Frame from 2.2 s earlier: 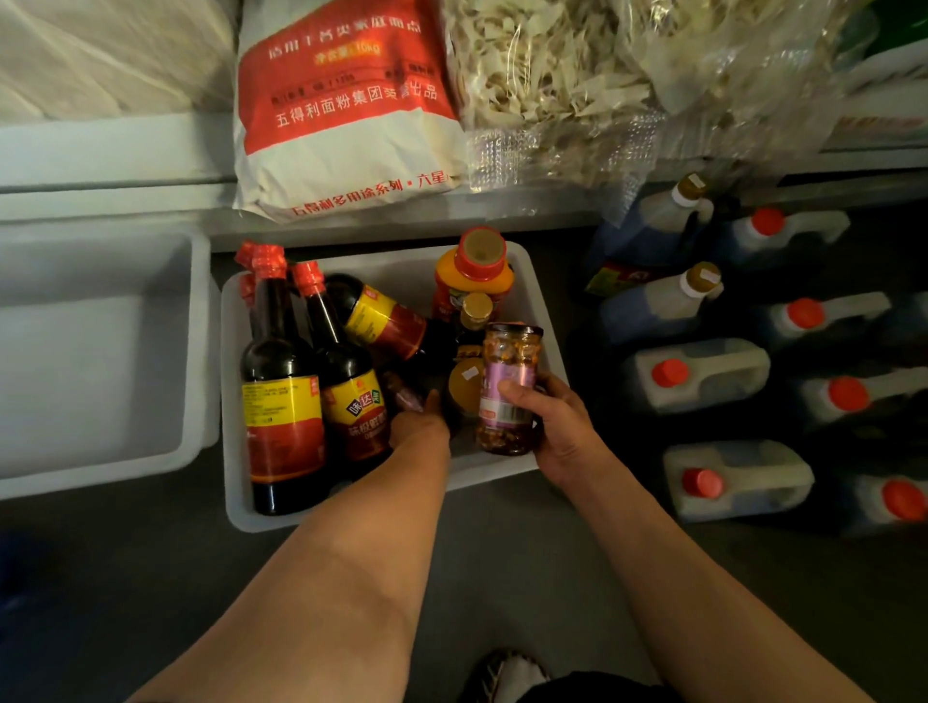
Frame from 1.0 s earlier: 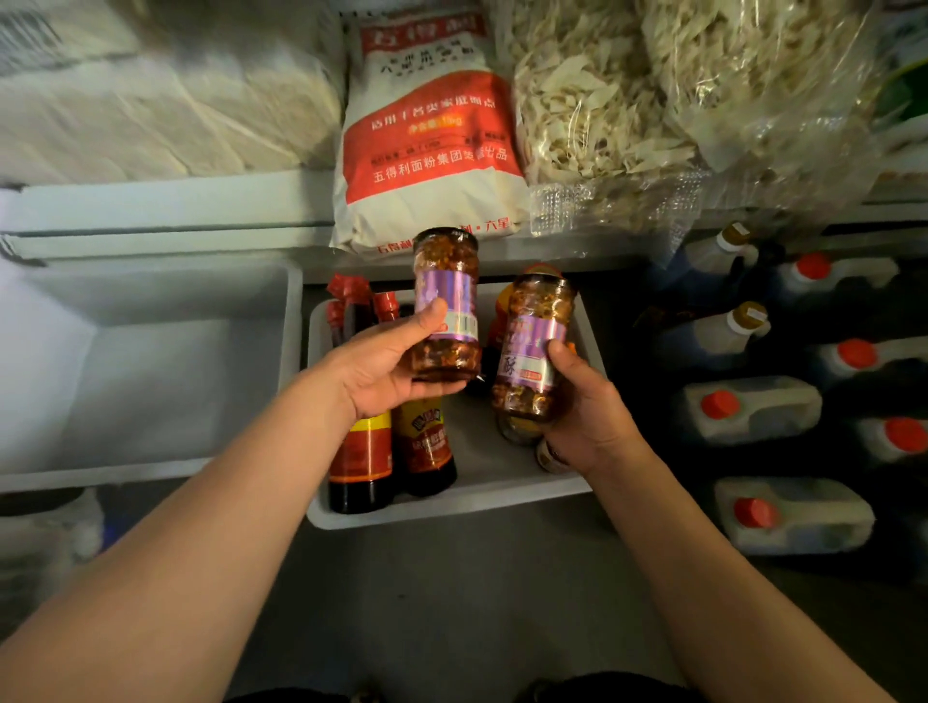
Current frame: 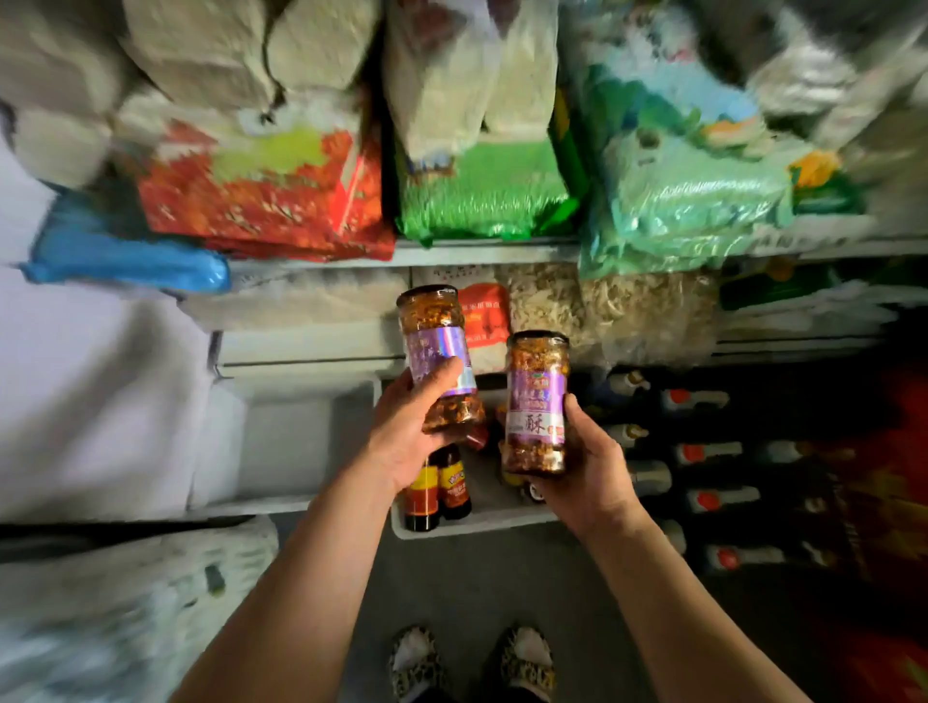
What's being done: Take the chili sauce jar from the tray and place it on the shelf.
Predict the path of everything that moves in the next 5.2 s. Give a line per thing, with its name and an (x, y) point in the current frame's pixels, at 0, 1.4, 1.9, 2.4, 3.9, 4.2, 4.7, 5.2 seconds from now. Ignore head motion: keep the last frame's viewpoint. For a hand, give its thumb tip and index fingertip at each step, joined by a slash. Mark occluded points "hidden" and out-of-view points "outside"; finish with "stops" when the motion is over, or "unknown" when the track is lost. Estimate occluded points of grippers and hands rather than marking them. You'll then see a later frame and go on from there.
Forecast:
purple-label chili sauce jar: (536, 403) hidden hidden hidden hidden outside outside outside
purple-label chili sauce jar: (439, 358) outside outside outside outside stops
left hand: (470, 368)/(454, 362) outside outside outside outside outside outside outside

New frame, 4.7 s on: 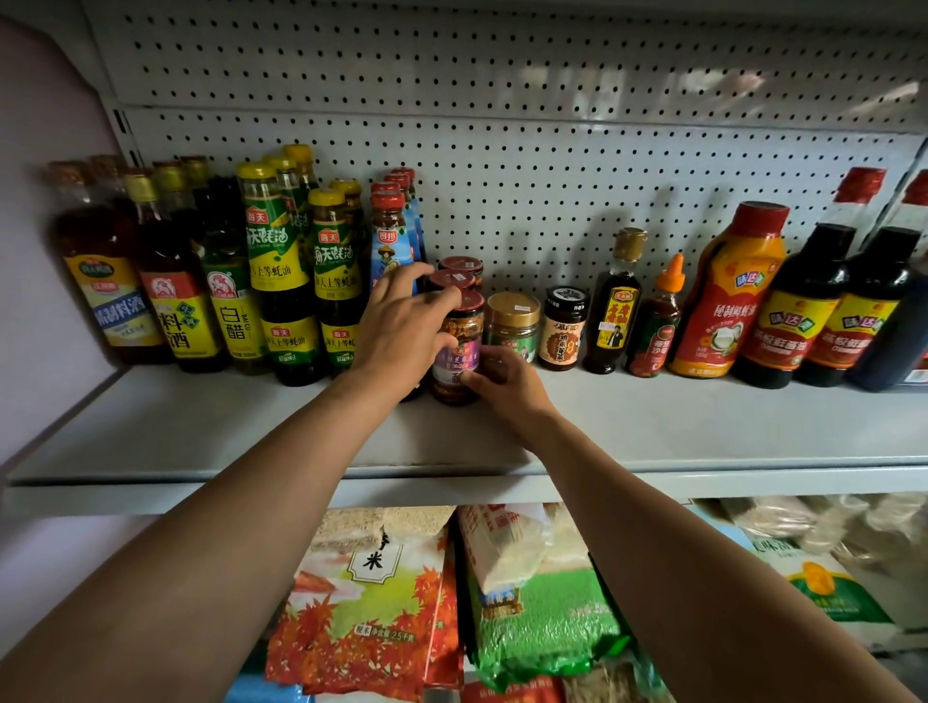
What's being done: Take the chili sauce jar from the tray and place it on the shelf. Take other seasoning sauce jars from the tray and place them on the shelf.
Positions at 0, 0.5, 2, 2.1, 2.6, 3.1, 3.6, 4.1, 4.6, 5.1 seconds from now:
purple-label chili sauce jar: (458, 348) (457, 342) (524, 391) (524, 391) hidden hidden hidden hidden hidden hidden
left hand: (450, 344)/(443, 307) (447, 338)/(441, 300) outside outside outside outside outside outside outside outside
right hand: (463, 378)/(474, 353) (459, 372)/(472, 350) outside/(710, 683) outside outside outside outside outside outside outside

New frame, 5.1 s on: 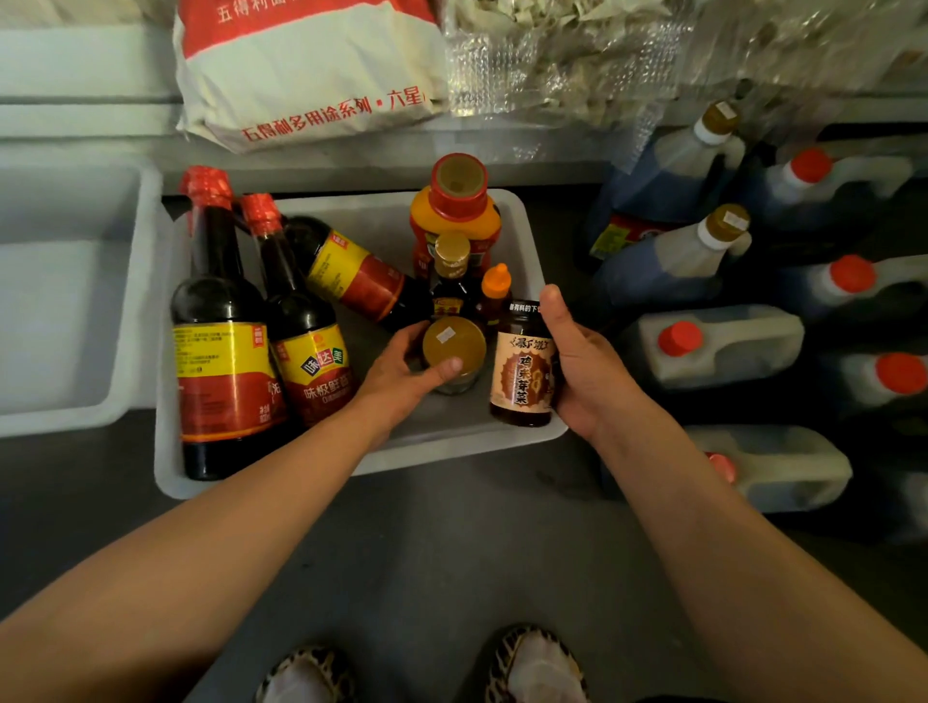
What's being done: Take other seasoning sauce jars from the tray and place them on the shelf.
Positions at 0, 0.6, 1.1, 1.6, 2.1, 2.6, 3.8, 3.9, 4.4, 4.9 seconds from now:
gold-lid jar with green label: (454, 354) (451, 351) (450, 349) (429, 348) (374, 310) (367, 258) hidden hidden hidden hidden
black-lid jar with tan label: (525, 364) (530, 346) (527, 353) (532, 353) (503, 331) (473, 262) hidden hidden hidden hidden
left hand: (464, 363)/(429, 325) (473, 383)/(436, 324) (470, 381)/(438, 318) (443, 325)/(424, 302) (371, 255)/(400, 267) (332, 204)/(386, 219) unknown
right hand: (539, 296)/(517, 311) (532, 308)/(516, 313) (524, 315)/(508, 320) (524, 333)/(516, 316) (510, 312)/(497, 295) (504, 247)/(483, 249) unknown

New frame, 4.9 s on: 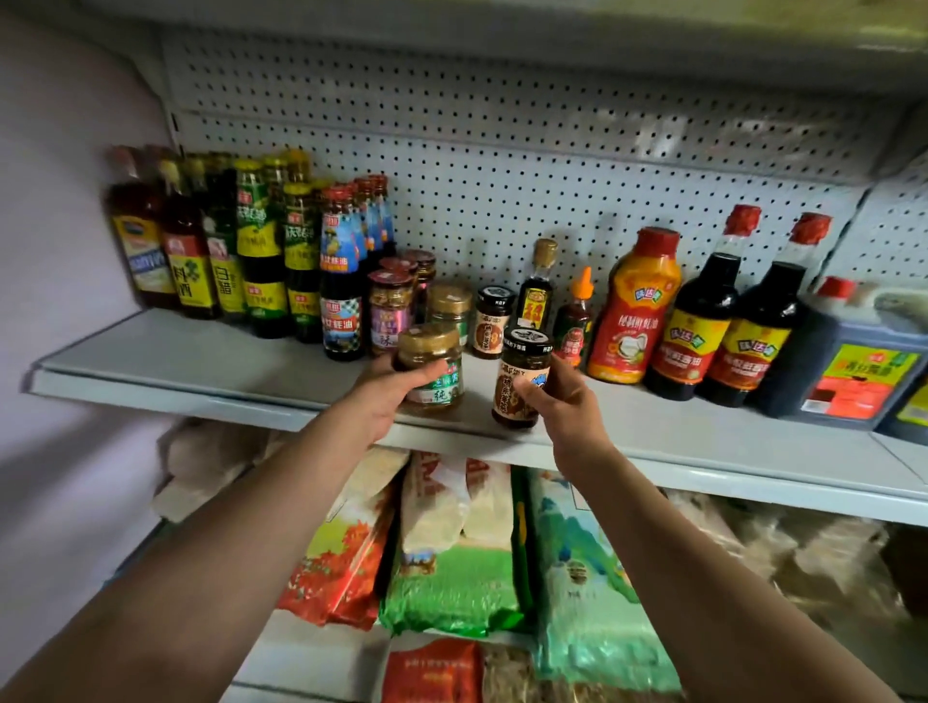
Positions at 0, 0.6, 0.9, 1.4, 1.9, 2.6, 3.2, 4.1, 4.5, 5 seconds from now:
gold-lid jar with green label: (431, 368) (437, 346) (437, 342) (437, 339) (436, 335) (441, 334) (447, 360) (447, 360) (447, 360) (447, 349)
black-lid jar with tan label: (521, 378) (502, 353) (497, 346) (496, 346) (492, 345) (492, 344) (491, 344) (487, 338) stops
left hand: (446, 369)/(437, 353) (447, 355)/(423, 328) (440, 351)/(419, 329) (435, 346)/(410, 344) (435, 338)/(413, 312) (446, 336)/(443, 309) (491, 328)/(488, 298) (494, 331)/(485, 305) stops
right hand: (515, 384)/(526, 355) (493, 358)/(518, 343) (496, 353)/(514, 343) (493, 358)/(512, 345) (497, 351)/(520, 343) (501, 348)/(514, 345) (499, 354)/(510, 345) (501, 345)/(507, 338) stops

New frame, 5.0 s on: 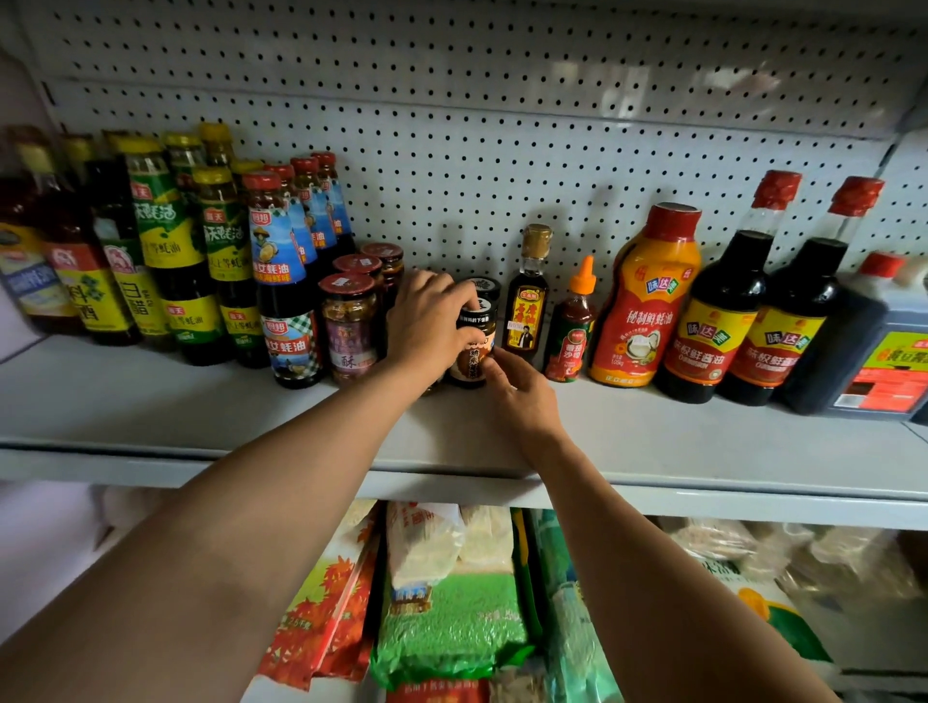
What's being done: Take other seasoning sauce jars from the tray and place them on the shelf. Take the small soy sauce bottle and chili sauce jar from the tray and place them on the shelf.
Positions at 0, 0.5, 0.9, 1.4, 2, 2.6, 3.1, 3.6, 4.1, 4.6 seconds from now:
gold-lid jar with green label: (426, 367) (425, 353) (423, 349) stops
left hand: (484, 338)/(470, 310) (438, 363)/(433, 306) (433, 357)/(435, 306) (463, 345)/(461, 290) (475, 337)/(463, 307) (413, 402)/(389, 352) (406, 513)/(384, 460) outside/(376, 664) outside outside
right hand: (487, 363)/(492, 351) (489, 362)/(496, 352) (489, 363)/(497, 352) (490, 360)/(497, 349) (491, 362)/(498, 350) (486, 386)/(502, 358) (495, 532)/(511, 471) outside/(516, 676) outside outside

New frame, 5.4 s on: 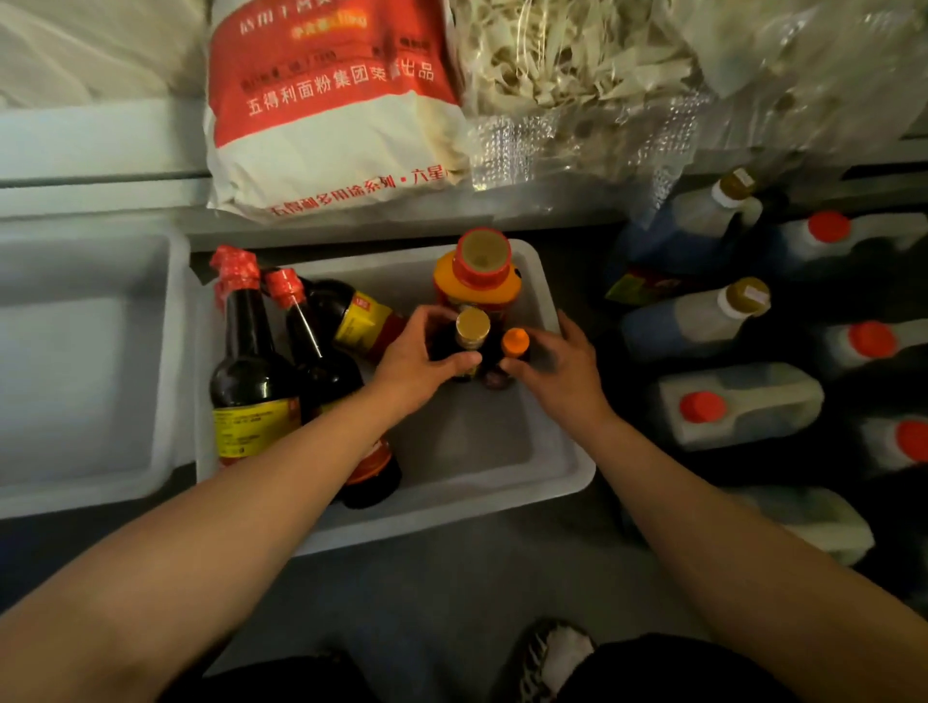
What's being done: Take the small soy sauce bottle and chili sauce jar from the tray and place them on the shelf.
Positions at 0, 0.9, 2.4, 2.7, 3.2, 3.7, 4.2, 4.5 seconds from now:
small dark bottle with gold cap: (467, 346) (432, 386) hidden hidden hidden hidden hidden hidden
left hand: (481, 359)/(456, 320) (445, 324)/(441, 319) unknown
right hand: (497, 360)/(510, 331) (525, 313)/(515, 313) unknown

